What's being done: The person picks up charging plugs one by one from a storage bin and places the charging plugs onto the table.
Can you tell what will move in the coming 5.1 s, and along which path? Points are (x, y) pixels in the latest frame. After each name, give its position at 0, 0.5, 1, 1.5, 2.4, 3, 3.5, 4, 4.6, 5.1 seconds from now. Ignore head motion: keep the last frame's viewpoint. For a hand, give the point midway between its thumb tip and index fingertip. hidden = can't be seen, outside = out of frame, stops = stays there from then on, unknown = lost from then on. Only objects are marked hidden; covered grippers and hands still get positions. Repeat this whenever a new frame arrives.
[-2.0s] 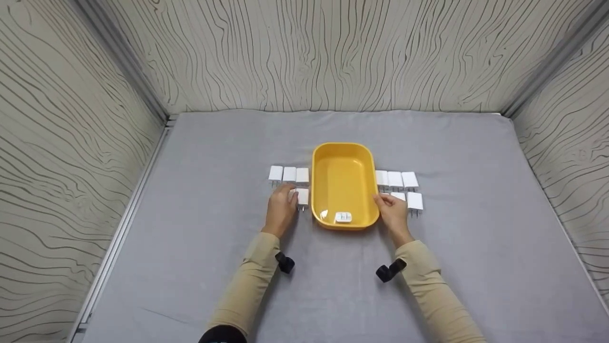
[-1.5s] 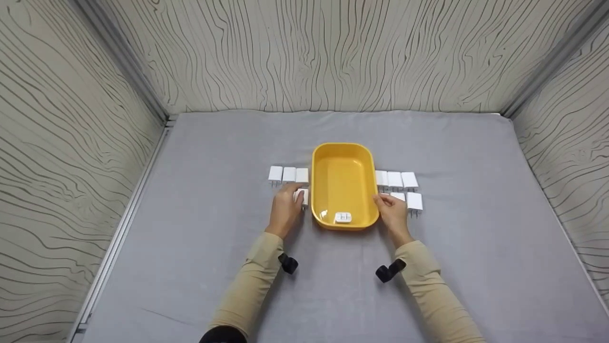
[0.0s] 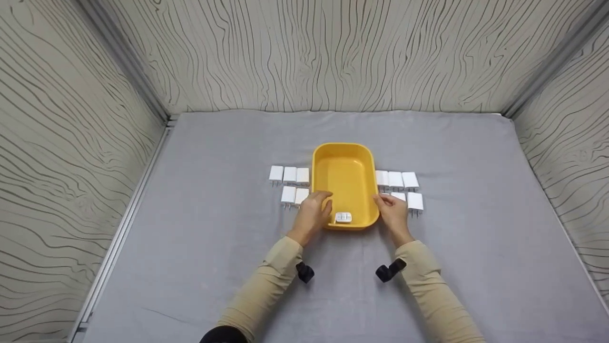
white charging plug: (344, 217) (344, 217) (345, 217) (347, 216) (348, 216) (347, 214) (346, 212) (343, 208) (339, 205) (336, 202)
left hand: (338, 206) (350, 213) (357, 219) (359, 221) (358, 225) (358, 223) (356, 221) (354, 218) (350, 213) (348, 210)

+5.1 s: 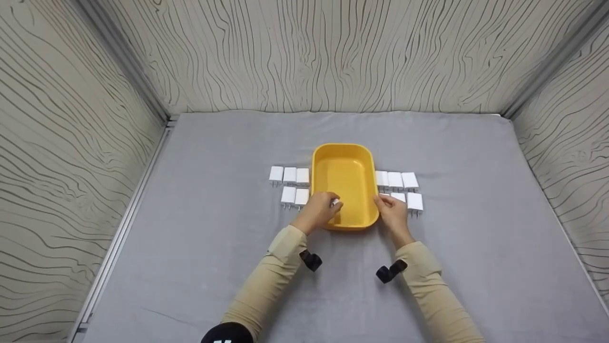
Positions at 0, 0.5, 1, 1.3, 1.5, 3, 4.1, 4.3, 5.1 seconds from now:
white charging plug: (336, 202) (331, 199) (325, 194) (323, 192) (321, 191) (304, 188) (285, 188) (283, 188) (273, 191)
left hand: (348, 210) (343, 207) (338, 201) (336, 199) (335, 198) (317, 194) (298, 193) (295, 193) (284, 196)

